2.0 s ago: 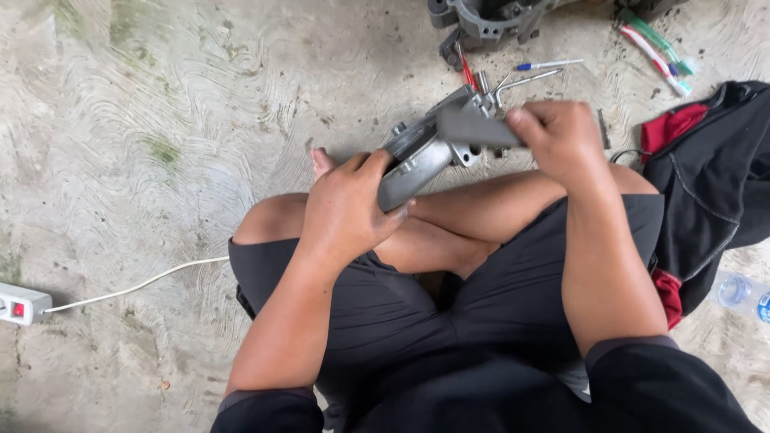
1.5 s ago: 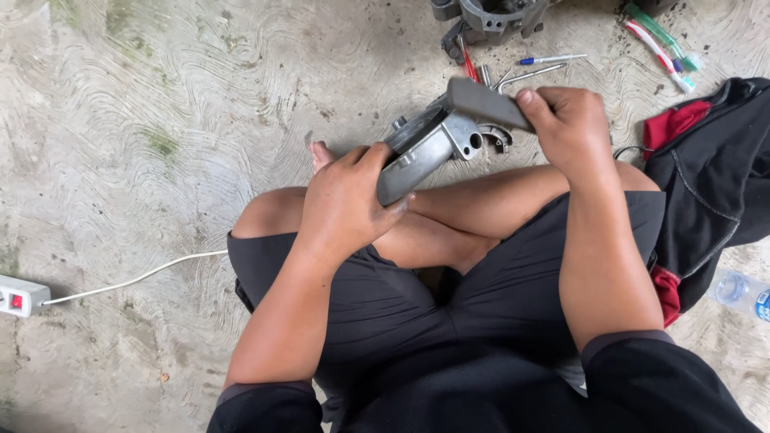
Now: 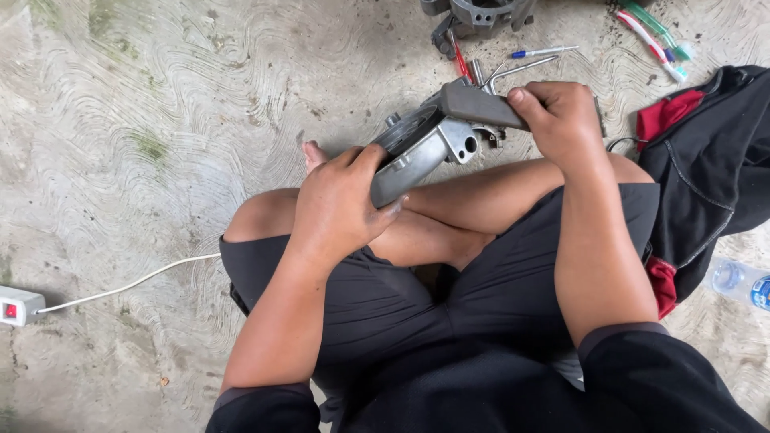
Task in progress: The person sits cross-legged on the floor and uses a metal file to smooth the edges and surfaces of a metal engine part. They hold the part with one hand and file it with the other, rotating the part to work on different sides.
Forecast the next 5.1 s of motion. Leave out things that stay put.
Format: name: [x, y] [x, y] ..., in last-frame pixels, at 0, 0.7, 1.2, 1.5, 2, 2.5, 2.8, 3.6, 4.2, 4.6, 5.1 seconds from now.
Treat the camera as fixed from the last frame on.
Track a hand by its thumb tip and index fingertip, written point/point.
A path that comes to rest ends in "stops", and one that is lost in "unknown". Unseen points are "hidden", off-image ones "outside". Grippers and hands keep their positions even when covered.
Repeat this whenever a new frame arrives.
flat dark gray file-like brush: [493, 109] [481, 159] [475, 154] [476, 155] [470, 156] [478, 147] [479, 157] [476, 164] [493, 125] [479, 148] [491, 119]
right hand: [514, 97]/[525, 128] [488, 120]/[507, 151] [486, 118]/[507, 144] [484, 123]/[504, 147] [477, 121]/[506, 149] [490, 117]/[512, 145] [483, 127]/[505, 151] [489, 124]/[505, 148] [512, 100]/[528, 131] [499, 121]/[509, 124] [516, 96]/[519, 107]

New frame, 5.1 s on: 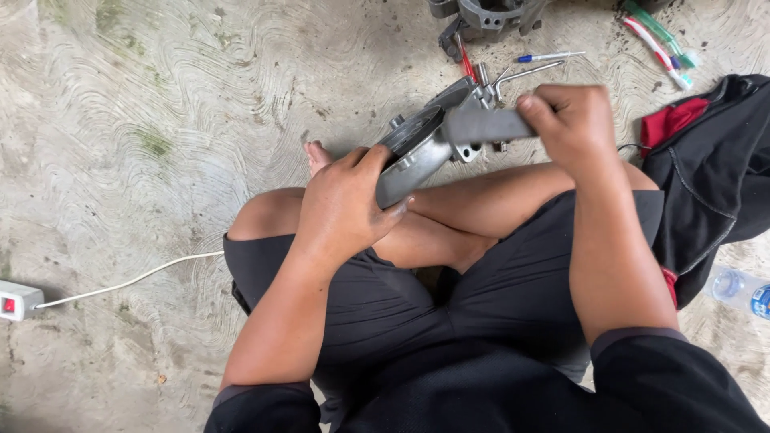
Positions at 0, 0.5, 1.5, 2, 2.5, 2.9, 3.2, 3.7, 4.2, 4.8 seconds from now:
silver metal engine cover: [416, 154] [420, 158] [419, 161] [416, 154] [416, 152] [422, 155] [418, 150] [412, 137] [404, 130] [408, 143]
flat dark gray file-like brush: [499, 125] [505, 117] [489, 133] [480, 148] [478, 147] [499, 105] [494, 105] [489, 108] [480, 113] [476, 111]
left hand: [403, 203]/[386, 160] [413, 202]/[387, 168] [406, 207]/[390, 165] [415, 199]/[388, 168] [418, 205]/[391, 164] [418, 204]/[390, 164] [412, 194]/[385, 163] [401, 188]/[372, 159] [392, 174]/[366, 138] [392, 182]/[373, 142]
right hand: [525, 103]/[528, 115] [526, 97]/[543, 128] [511, 112]/[511, 113] [495, 123]/[513, 151] [496, 122]/[506, 149] [527, 99]/[520, 136] [507, 136]/[522, 84] [490, 155]/[495, 108] [484, 159]/[490, 113] [480, 148]/[480, 97]

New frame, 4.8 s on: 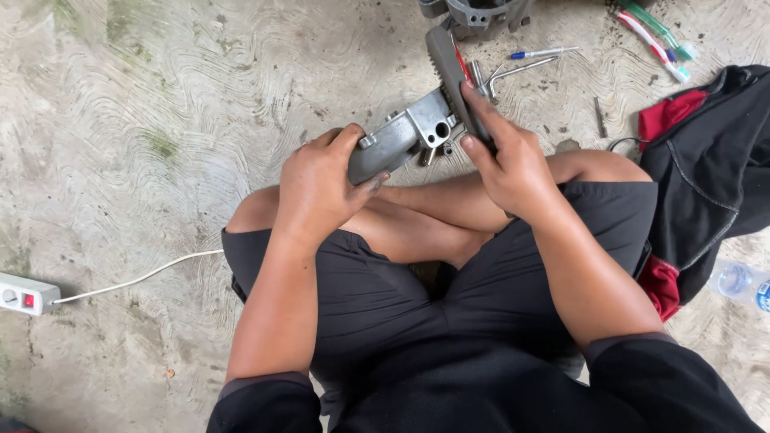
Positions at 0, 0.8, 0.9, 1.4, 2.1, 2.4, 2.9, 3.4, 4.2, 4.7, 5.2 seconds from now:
silver metal engine cover: [397, 140] [382, 139] [388, 144] [387, 145] [400, 149] stops
flat dark gray file-like brush: [462, 106] [456, 131] [456, 119] [456, 121] [445, 130] [447, 109] [457, 113] [452, 116] [469, 132] [467, 128] [467, 124]
left hand: [382, 178]/[363, 140] [376, 169]/[357, 128] [377, 178]/[361, 137] [382, 175]/[358, 140] [390, 178]/[382, 139] [393, 186]/[388, 145] [396, 183]/[388, 143] [396, 184]/[389, 142] [396, 180]/[385, 137] stops
right hand: [467, 143]/[465, 92] [450, 154]/[449, 101] [457, 142]/[457, 94] [454, 148]/[455, 98] [445, 164]/[448, 116] [451, 153]/[451, 102] [474, 144]/[465, 102] [468, 142]/[457, 101] [457, 160]/[476, 104] [459, 159]/[471, 94] [465, 154]/[471, 87]

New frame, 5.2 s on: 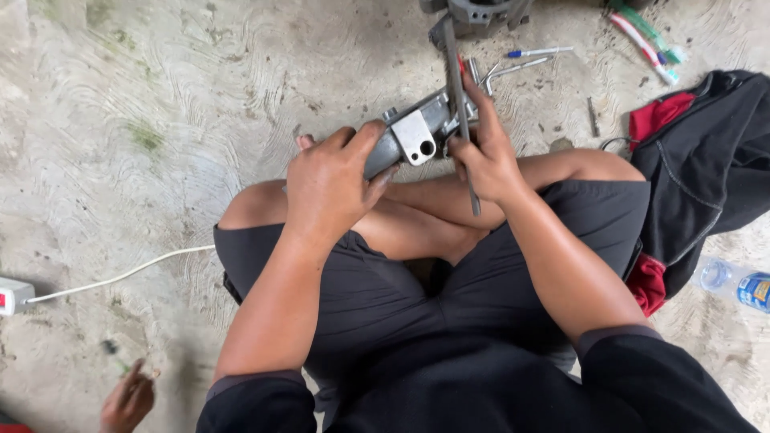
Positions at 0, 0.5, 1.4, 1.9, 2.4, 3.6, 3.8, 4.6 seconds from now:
flat dark gray file-like brush: [462, 115] [462, 113] [441, 124] [447, 124] [447, 117] [456, 148] [459, 157] [454, 145]
left hand: [383, 170]/[377, 124] [380, 168]/[376, 122] [385, 162]/[377, 121] [386, 166]/[378, 126] [385, 164]/[377, 122] [395, 191]/[392, 146] [391, 180]/[385, 139] [388, 169]/[378, 127]
right hand: [460, 146]/[467, 78] [460, 147]/[472, 80] [438, 173]/[436, 104] [442, 158]/[439, 92] [449, 161]/[444, 98] [470, 194]/[456, 118] [469, 198]/[460, 133] [467, 190]/[452, 116]

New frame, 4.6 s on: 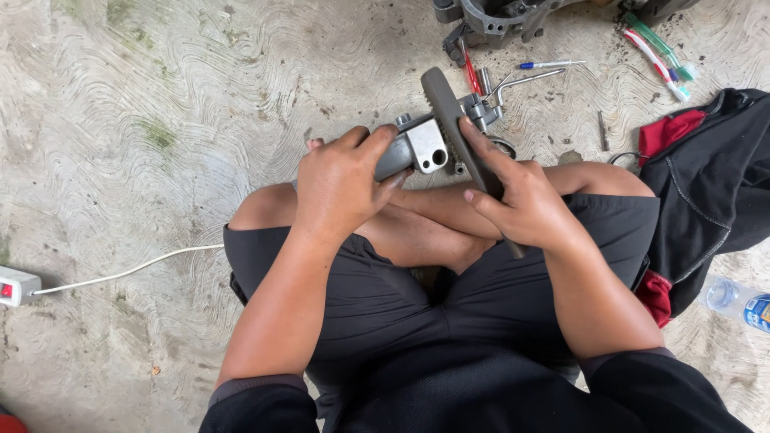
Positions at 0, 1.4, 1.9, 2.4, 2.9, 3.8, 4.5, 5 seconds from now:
silver metal engine cover: [409, 147] [406, 138] [413, 130] [404, 121] [396, 116] [395, 107] [411, 123] [413, 129]
flat dark gray file-like brush: [467, 154] [465, 154] [463, 124] [473, 163] [476, 148] [480, 139] [472, 137] [472, 141]
left hand: [399, 175]/[392, 132] [402, 165]/[391, 119] [405, 161]/[400, 113] [399, 151]/[385, 105] [390, 150]/[367, 106] [388, 139]/[359, 97] [401, 159]/[384, 115] [405, 160]/[389, 119]
right hand: [478, 199]/[466, 125] [471, 198]/[467, 122] [457, 168]/[460, 96] [471, 207]/[467, 137] [466, 180]/[477, 121] [468, 163]/[475, 105] [453, 158]/[472, 105] [456, 166]/[475, 103]

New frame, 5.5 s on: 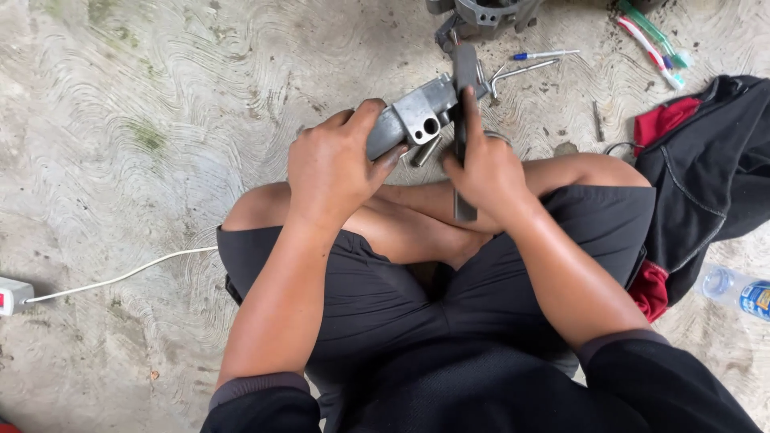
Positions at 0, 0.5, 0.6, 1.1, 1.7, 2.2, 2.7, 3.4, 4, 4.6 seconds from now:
silver metal engine cover: [402, 120] [391, 121] [394, 120] [393, 119] [402, 130] [404, 135] [399, 136] [406, 137] [390, 121] [386, 114]
flat dark gray file-like brush: [463, 126] [458, 150] [459, 145] [459, 149] [463, 149] [462, 152] [468, 142] [471, 132] [460, 151] [477, 145]
left hand: [395, 153]/[377, 112] [387, 152]/[368, 113] [389, 153]/[368, 113] [389, 152]/[365, 117] [393, 168]/[372, 129] [394, 165]/[366, 135] [394, 165]/[364, 139] [397, 170]/[371, 134] [389, 153]/[354, 130] [384, 149]/[345, 128]
right hand: [447, 157]/[466, 92] [441, 181]/[461, 114] [443, 172]/[463, 107] [441, 175]/[458, 112] [445, 174]/[466, 113] [444, 178]/[466, 113] [453, 163]/[473, 100] [458, 159]/[473, 93] [449, 175]/[463, 113] [458, 179]/[475, 107]

